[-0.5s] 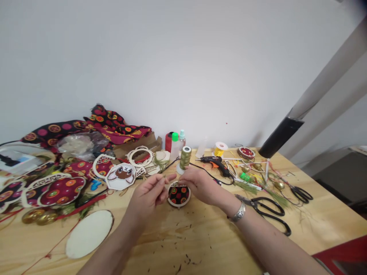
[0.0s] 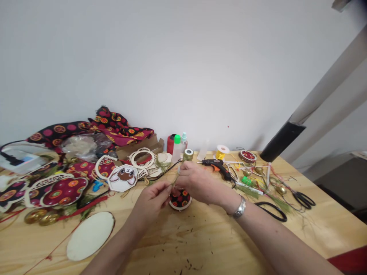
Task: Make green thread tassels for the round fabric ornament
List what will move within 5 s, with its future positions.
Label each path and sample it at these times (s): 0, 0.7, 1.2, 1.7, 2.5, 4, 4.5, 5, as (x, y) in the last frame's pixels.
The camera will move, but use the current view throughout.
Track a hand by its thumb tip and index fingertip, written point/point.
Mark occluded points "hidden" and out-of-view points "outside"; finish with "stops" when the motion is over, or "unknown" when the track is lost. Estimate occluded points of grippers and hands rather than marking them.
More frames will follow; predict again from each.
green thread strands: (174, 183) (172, 162) (200, 135) (172, 185) (179, 189) (179, 190) (182, 194) (180, 193)
left hand: (175, 185)/(176, 195) (166, 180)/(168, 187) (166, 179)/(166, 187) (172, 184)/(172, 190) (178, 192)/(180, 200) (179, 190)/(180, 197) (183, 195)/(176, 199) (185, 197)/(187, 198)
right hand: (180, 185)/(180, 192) (179, 143)/(181, 147) (243, 64)/(230, 87) unknown

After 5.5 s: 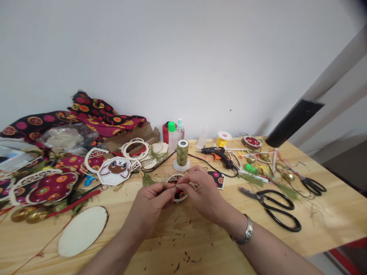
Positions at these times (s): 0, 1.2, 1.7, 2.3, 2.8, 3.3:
large black scissors: (269, 203) (264, 202) (265, 200) (212, 240) (193, 221) (199, 217)
left hand: (178, 187)/(180, 192) (174, 184)/(173, 188) (172, 183)/(171, 186) (171, 182)/(170, 185) (171, 184)/(171, 186) (173, 184)/(173, 188)
right hand: (181, 184)/(177, 189) (273, 200)/(263, 194) (274, 205)/(264, 197) (232, 225)/(203, 258) (199, 198)/(179, 230) (191, 201)/(190, 224)

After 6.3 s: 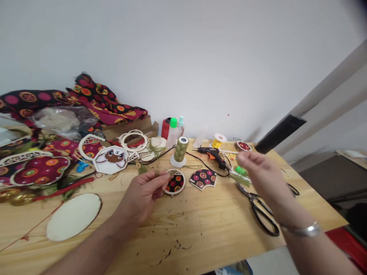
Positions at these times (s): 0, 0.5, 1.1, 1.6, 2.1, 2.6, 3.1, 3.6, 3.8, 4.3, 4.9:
green thread strands: (192, 167) (190, 116) (171, 172) (173, 171) (168, 170) (167, 170) (170, 168) (168, 171) (169, 171) (168, 170) (172, 167)
left hand: (172, 175)/(170, 175) (158, 165)/(156, 167) (170, 170)/(171, 174) (172, 174)/(172, 177) (165, 171)/(163, 172) (166, 171)/(164, 173) (169, 172)/(166, 174) (166, 171)/(164, 174) (166, 170)/(164, 173) (167, 170)/(165, 174) (169, 170)/(168, 174)
right hand: (236, 157)/(233, 163) (237, 89)/(222, 97) (180, 171)/(177, 178) (181, 171)/(179, 176) (176, 170)/(176, 176) (173, 175)/(169, 175) (175, 169)/(175, 175) (177, 177)/(173, 181) (179, 172)/(179, 178) (171, 174)/(169, 179) (182, 161)/(181, 169)

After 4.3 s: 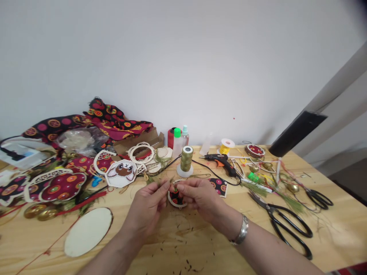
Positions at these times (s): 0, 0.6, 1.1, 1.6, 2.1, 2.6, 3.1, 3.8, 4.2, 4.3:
right hand: (176, 187)/(175, 192) (187, 173)/(187, 180) (174, 188)/(172, 190) (179, 183)/(177, 186) (179, 185)/(179, 186) (176, 191)/(174, 191) (178, 187)/(176, 185) (175, 190)/(175, 186) (179, 185)/(178, 182) (183, 178)/(180, 180)

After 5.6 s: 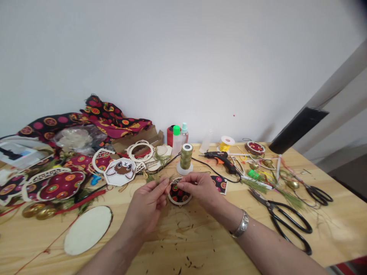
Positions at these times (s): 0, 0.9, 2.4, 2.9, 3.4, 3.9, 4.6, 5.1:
green thread strands: (173, 181) (176, 185) (175, 186) (178, 186) (182, 178) (180, 178) (180, 188) (179, 182)
left hand: (172, 179)/(170, 183) (178, 184)/(178, 188) (179, 188)/(178, 194) (181, 186)/(180, 196) (163, 174)/(169, 170) (151, 170)/(160, 164) (179, 188)/(185, 200) (181, 188)/(183, 192)
right hand: (177, 184)/(178, 186) (180, 186)/(180, 192) (177, 192)/(171, 187) (183, 184)/(178, 191) (191, 173)/(190, 180) (193, 175)/(191, 182) (187, 185)/(185, 193) (193, 169)/(186, 173)

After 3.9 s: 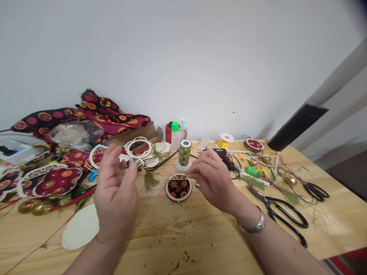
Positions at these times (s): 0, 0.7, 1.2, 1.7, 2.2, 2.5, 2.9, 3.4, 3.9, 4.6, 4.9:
green thread strands: (178, 174) (178, 184) (177, 178) (174, 179) (175, 183) (178, 179) (184, 171) (177, 183) (172, 192) (170, 207) (171, 209)
left hand: (148, 166)/(158, 160) (177, 184)/(183, 196) (178, 184)/(180, 188) (176, 183)/(179, 186) (176, 186)/(181, 188) (177, 185)/(182, 190) (176, 183)/(179, 178) (179, 185)/(192, 193) (175, 183)/(175, 186) (171, 182)/(171, 182) (172, 185)/(175, 184)
right hand: (191, 171)/(189, 178) (184, 181)/(182, 189) (191, 165)/(184, 169) (176, 184)/(174, 178) (176, 183)/(178, 183) (180, 176)/(182, 179) (194, 164)/(195, 163) (184, 177)/(182, 183) (179, 197)/(173, 205) (176, 228)/(172, 239) (176, 240)/(173, 249)

